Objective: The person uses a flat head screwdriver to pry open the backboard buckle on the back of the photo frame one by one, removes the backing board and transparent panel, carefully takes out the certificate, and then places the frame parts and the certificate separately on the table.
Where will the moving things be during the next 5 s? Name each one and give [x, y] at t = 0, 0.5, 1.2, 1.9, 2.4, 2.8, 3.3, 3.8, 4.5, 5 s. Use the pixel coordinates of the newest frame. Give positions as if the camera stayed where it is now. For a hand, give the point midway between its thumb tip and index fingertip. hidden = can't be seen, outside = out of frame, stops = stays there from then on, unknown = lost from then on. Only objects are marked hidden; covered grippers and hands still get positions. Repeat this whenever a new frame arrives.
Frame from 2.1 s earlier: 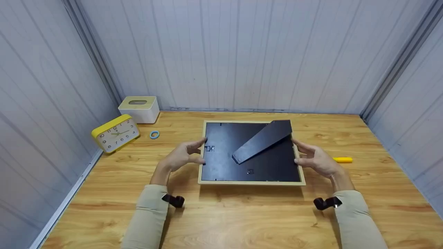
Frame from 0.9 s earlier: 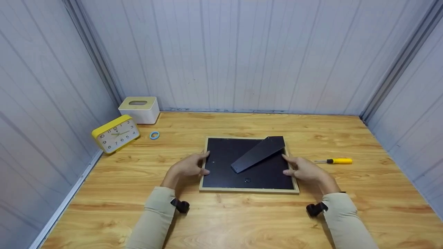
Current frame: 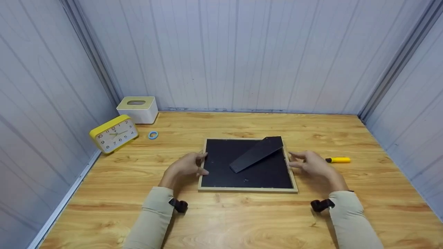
yellow-handled screwdriver: [334, 160] [334, 160] [332, 159] [327, 147] [291, 148] [260, 155] [239, 155] [240, 159] stops
left hand: [207, 164] [206, 168] [207, 163] [207, 161] [210, 163] [213, 163] [216, 167] [219, 173] stops
right hand: [287, 156] [329, 151] [335, 158] [328, 148] [291, 148] [260, 155] [240, 156] [242, 158] [244, 162] [243, 162]

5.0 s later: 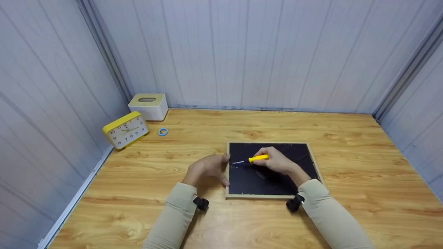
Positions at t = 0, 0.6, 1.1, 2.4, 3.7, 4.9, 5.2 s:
yellow-handled screwdriver: [251, 160] [248, 160] [242, 154] [239, 154] [310, 171] [313, 179] [312, 177]
right hand: [252, 160] [250, 161] [240, 153] [240, 155] [306, 178] stops

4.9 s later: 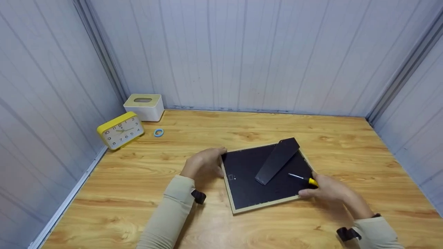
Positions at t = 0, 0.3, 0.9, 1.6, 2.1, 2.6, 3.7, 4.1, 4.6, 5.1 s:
wooden photo frame with black backing: [269, 175] [268, 177] [270, 181] [273, 179] [283, 173] stops
yellow-handled screwdriver: [308, 181] [307, 179] [304, 174] [304, 165] [309, 155] [312, 155] [291, 168] [293, 171] [305, 175] [282, 181]
left hand: [227, 163] [223, 171] [223, 166] [240, 171] [251, 176] [251, 175] unknown
right hand: [305, 180] [303, 181] [301, 175] [301, 171] [304, 161] [307, 160] [285, 167] [287, 170] [299, 174] [277, 182]

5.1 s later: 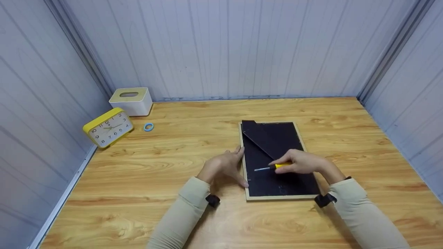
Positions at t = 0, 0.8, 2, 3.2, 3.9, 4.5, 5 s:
yellow-handled screwdriver: [275, 167] [268, 175] [252, 173] [247, 168] [260, 169] [245, 168] [268, 150]
right hand: [270, 167] [271, 177] [253, 173] [249, 173] [256, 173] [249, 173] [264, 151]

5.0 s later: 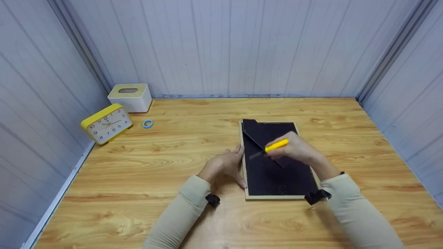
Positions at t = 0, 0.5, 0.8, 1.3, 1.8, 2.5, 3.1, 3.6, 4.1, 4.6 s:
yellow-handled screwdriver: [268, 149] [264, 128] [263, 133] [262, 133] [261, 133] [259, 132] [259, 132] [261, 132] [262, 133] [259, 130]
right hand: [264, 150] [260, 128] [260, 132] [259, 133] [259, 133] [257, 132] [258, 132] [259, 132] [259, 132] [255, 130]

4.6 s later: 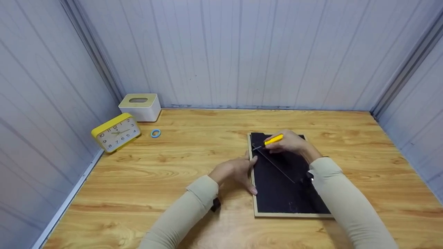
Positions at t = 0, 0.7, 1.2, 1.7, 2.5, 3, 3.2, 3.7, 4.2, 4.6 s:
wooden photo frame with black backing: [287, 174] [287, 174] [287, 174] [287, 174] [277, 174] [281, 174] [281, 174] [283, 173] stops
yellow-handled screwdriver: [267, 143] [252, 135] [254, 136] [276, 151] [320, 175] [315, 198] [321, 187] [324, 166] [326, 161] [326, 160]
left hand: [256, 172] [255, 172] [254, 172] [255, 172] [252, 169] [239, 140] [238, 145] [240, 162] [240, 169] [241, 171]
right hand: [263, 144] [249, 143] [251, 143] [272, 151] [313, 177] [314, 194] [320, 186] [321, 169] [323, 164] [323, 164]

